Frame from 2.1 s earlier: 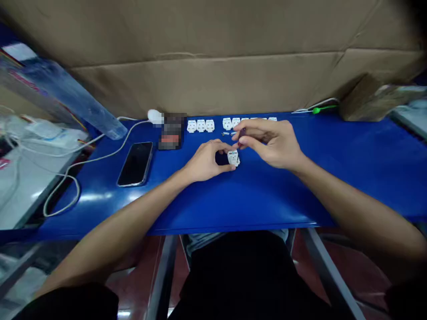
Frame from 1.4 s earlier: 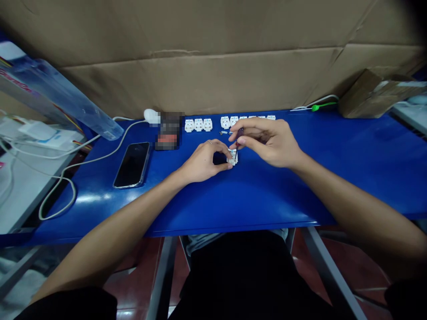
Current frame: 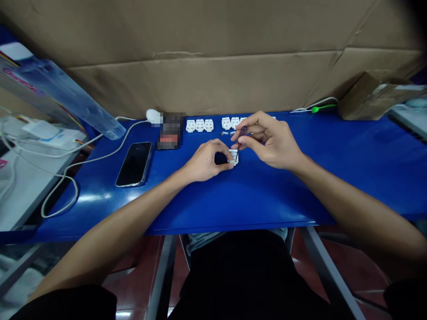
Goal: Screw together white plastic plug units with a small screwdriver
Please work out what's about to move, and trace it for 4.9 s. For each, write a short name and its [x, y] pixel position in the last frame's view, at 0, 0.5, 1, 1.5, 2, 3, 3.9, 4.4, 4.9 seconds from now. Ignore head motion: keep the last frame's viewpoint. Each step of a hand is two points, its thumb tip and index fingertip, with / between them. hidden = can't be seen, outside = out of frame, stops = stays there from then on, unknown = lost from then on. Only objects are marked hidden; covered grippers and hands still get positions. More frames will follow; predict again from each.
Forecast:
small purple screwdriver: [242, 135] [241, 137] [240, 139] [239, 139] [240, 136] [242, 135] [240, 139] [249, 129] [244, 127]
left hand: [234, 166]/[232, 162] [234, 166]/[232, 162] [231, 162]/[232, 162] [232, 161]/[232, 162] [232, 162]/[233, 163] [234, 162]/[233, 162] [234, 166]/[234, 162] [233, 167]/[228, 151] [228, 168]/[221, 160]
right hand: [240, 142]/[237, 130] [238, 145]/[232, 132] [239, 146]/[227, 130] [240, 145]/[228, 136] [240, 142]/[232, 134] [238, 138]/[232, 131] [238, 145]/[226, 136] [246, 134]/[244, 114] [238, 132]/[242, 125]

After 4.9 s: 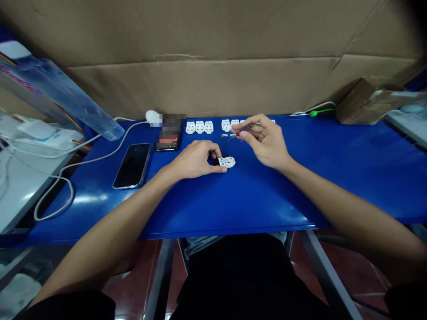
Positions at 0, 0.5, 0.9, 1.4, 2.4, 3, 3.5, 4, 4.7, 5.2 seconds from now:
small purple screwdriver: [244, 130] [241, 133] [240, 132] [242, 133] [243, 135] [241, 135] [243, 131] [245, 134] [245, 139] [245, 138]
left hand: [228, 171]/[220, 162] [225, 170]/[219, 160] [223, 149]/[223, 144] [223, 152]/[224, 150] [216, 148]/[217, 148] [216, 148]/[218, 148] [224, 148]/[224, 145] [223, 149]/[221, 150] [228, 156]/[223, 151] [229, 167]/[229, 162]
right hand: [239, 135]/[242, 128] [237, 137]/[240, 129] [244, 132]/[248, 123] [243, 133]/[247, 125] [240, 136]/[243, 131] [237, 138]/[241, 131] [246, 130]/[250, 124] [242, 139]/[243, 130] [235, 150]/[236, 135] [239, 146]/[239, 126]

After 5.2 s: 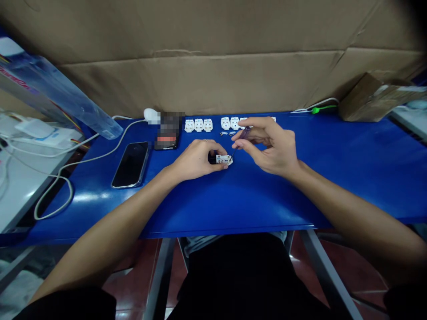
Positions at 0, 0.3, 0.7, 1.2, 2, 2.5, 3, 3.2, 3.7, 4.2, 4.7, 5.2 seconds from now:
right hand: [238, 145]/[237, 124] [238, 145]/[236, 126] [233, 150]/[230, 129] [240, 142]/[229, 123] [237, 146]/[225, 129] [239, 144]/[224, 124] [237, 144]/[228, 127] [236, 146]/[224, 125] [237, 144]/[225, 125] [235, 147]/[227, 125] [236, 146]/[224, 124] [236, 145]/[223, 124]

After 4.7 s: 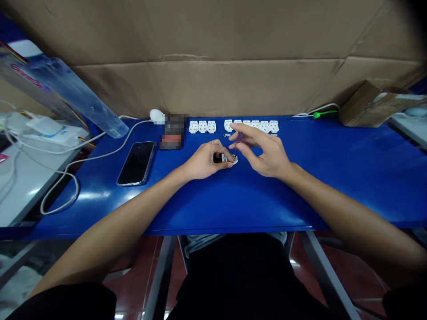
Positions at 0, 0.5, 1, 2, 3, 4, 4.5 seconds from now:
right hand: [239, 147]/[228, 126] [239, 147]/[227, 126] [236, 148]/[229, 130] [242, 144]/[231, 130] [239, 146]/[230, 135] [238, 141]/[230, 132] [243, 141]/[229, 131]

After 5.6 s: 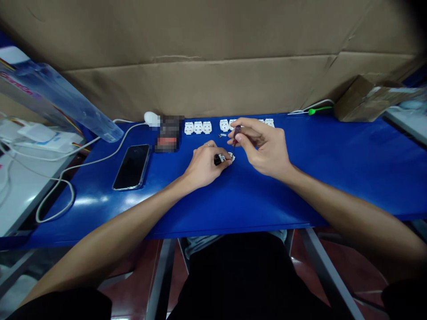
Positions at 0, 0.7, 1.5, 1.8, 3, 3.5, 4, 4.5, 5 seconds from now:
small purple screwdriver: [236, 134] [237, 134] [237, 134] [241, 130] [220, 115] [216, 118] [228, 113] [227, 115] [226, 141]
white plastic plug unit: [227, 158] [227, 159] [227, 160] [228, 159] [217, 125] stops
white plastic plug unit: [224, 125] [224, 125] [224, 125] [224, 125] [224, 125] [224, 125] [224, 125] [223, 125] [224, 154]
left hand: [229, 161]/[231, 160] [229, 161]/[231, 160] [231, 162]/[230, 161] [231, 164]/[227, 154] [218, 154]/[210, 160] [219, 155]/[211, 160] [219, 155]/[210, 160] [219, 155]/[210, 159] [213, 156]/[209, 159]
right hand: [237, 136]/[229, 126] [237, 134]/[230, 126] [234, 132]/[228, 126] [240, 132]/[235, 119] [223, 134]/[217, 121] [219, 135]/[213, 123] [228, 123]/[223, 120] [227, 124]/[224, 123] [231, 152]/[228, 151]

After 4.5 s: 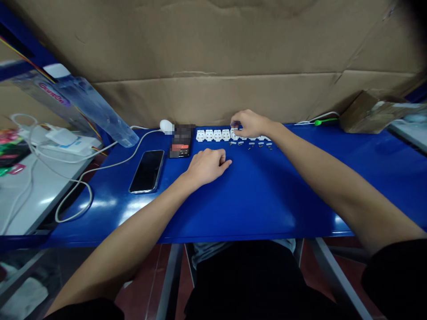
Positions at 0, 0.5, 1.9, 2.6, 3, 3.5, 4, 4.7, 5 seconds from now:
small purple screwdriver: [236, 124] [237, 148] [234, 149] [258, 153] [257, 158] [259, 158] [258, 153] [256, 159] [258, 163]
white plastic plug unit: [235, 133] [238, 160] [234, 173] [240, 168] [241, 169] [241, 169] [240, 170] [241, 170] [237, 169]
small metal clip: [233, 143] [233, 143] [233, 143] [233, 143] [249, 160] [250, 161] [248, 159] [251, 170] [252, 174]
left hand: [229, 162]/[220, 165] [223, 162]/[219, 165] [231, 178]/[229, 173] [237, 175]/[234, 169] [237, 175]/[236, 169] [237, 174]/[235, 168] [237, 178]/[232, 170] [237, 175]/[241, 170] [230, 170]/[244, 167]
right hand: [237, 132]/[233, 131] [241, 159]/[238, 157] [237, 150]/[234, 157] [255, 158]/[247, 160] [253, 162]/[254, 165] [255, 165]/[256, 167] [251, 161]/[242, 159] [248, 167]/[243, 170] [251, 172]/[250, 174]

